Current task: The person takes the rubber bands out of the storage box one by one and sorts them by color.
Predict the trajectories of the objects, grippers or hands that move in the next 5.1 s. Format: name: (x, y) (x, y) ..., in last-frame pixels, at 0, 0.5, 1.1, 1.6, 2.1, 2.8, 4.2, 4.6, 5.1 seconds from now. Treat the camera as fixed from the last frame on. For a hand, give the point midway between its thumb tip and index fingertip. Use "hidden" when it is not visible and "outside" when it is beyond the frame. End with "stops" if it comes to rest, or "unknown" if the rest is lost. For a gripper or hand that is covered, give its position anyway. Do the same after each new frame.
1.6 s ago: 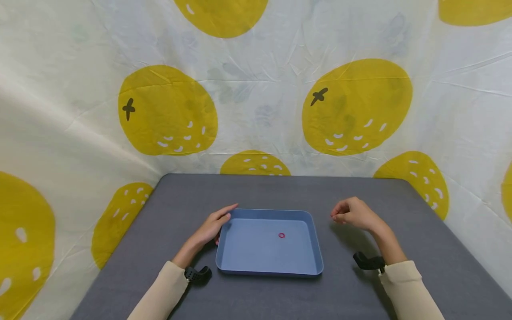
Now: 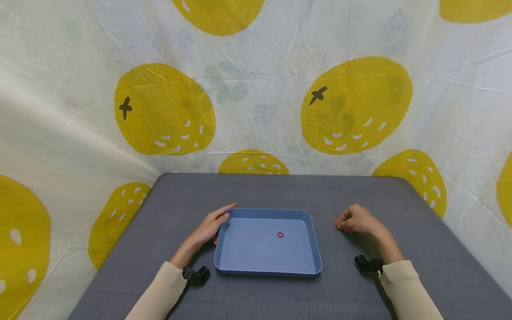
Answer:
red rubber band: (280, 235) (280, 235) (280, 235) (280, 235) (280, 235) (280, 234) (280, 224) (283, 220) (298, 218)
right hand: (345, 229) (345, 224) (327, 214) (294, 213) (282, 225) (285, 234) (287, 225) (288, 221) (304, 218)

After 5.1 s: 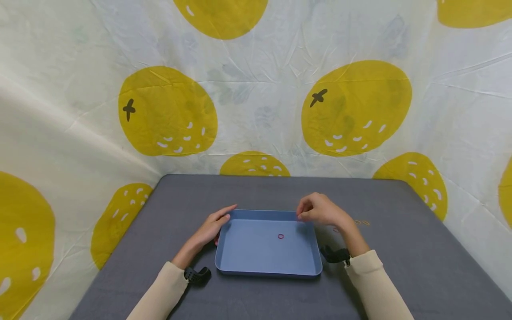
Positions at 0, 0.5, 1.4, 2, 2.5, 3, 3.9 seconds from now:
red rubber band: (298, 219) (327, 218) (345, 228) stops
right hand: (304, 218) (333, 219) (353, 229) (352, 230) (353, 230) (352, 227) (350, 224)

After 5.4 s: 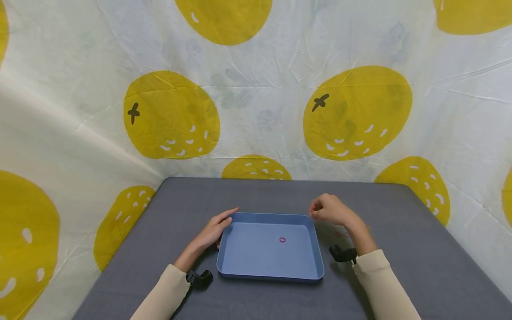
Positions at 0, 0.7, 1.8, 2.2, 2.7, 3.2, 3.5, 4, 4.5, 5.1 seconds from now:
red rubber band: (282, 239) (282, 239) (282, 239) (282, 238) (283, 235) (285, 229) (290, 224) (308, 222) (337, 223) (354, 230)
right hand: (316, 217) (295, 221) (286, 237) (287, 237) (288, 233) (291, 228) (296, 225) (314, 221) (344, 223) (361, 231)

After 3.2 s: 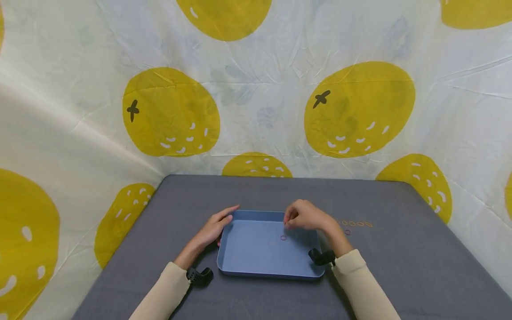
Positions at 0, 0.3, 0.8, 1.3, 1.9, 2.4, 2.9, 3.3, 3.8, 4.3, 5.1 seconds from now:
red rubber band: (286, 228) (291, 223) (309, 220) (338, 221) (355, 228) (357, 231) stops
right hand: (292, 226) (296, 223) (315, 219) (345, 221) (362, 229) (366, 233) (364, 233) (365, 232) (365, 232) (365, 226) (344, 216)

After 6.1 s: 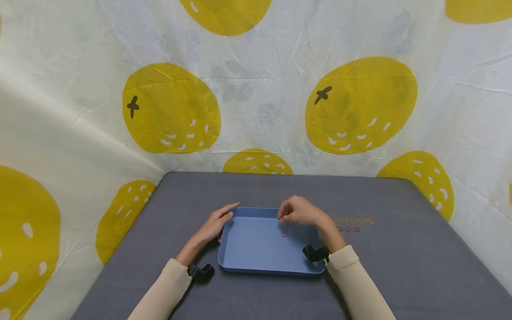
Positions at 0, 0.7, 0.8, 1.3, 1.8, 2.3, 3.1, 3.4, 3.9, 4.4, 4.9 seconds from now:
red rubber band: (284, 235) (285, 234) (285, 234) (284, 234) (284, 234) (285, 234) (283, 231) (282, 229) (284, 224) (303, 216) (342, 217)
right hand: (286, 221) (288, 231) (288, 232) (289, 234) (290, 234) (290, 234) (289, 230) (288, 229) (290, 223) (309, 217) (348, 217)

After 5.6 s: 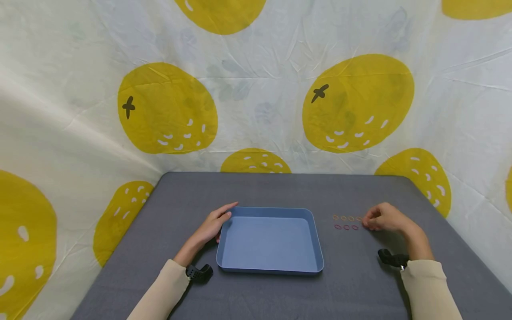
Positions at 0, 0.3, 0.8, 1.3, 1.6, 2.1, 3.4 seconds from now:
right hand: (372, 226) (370, 226) (370, 226) (371, 221) (367, 218) (364, 215) (362, 212)

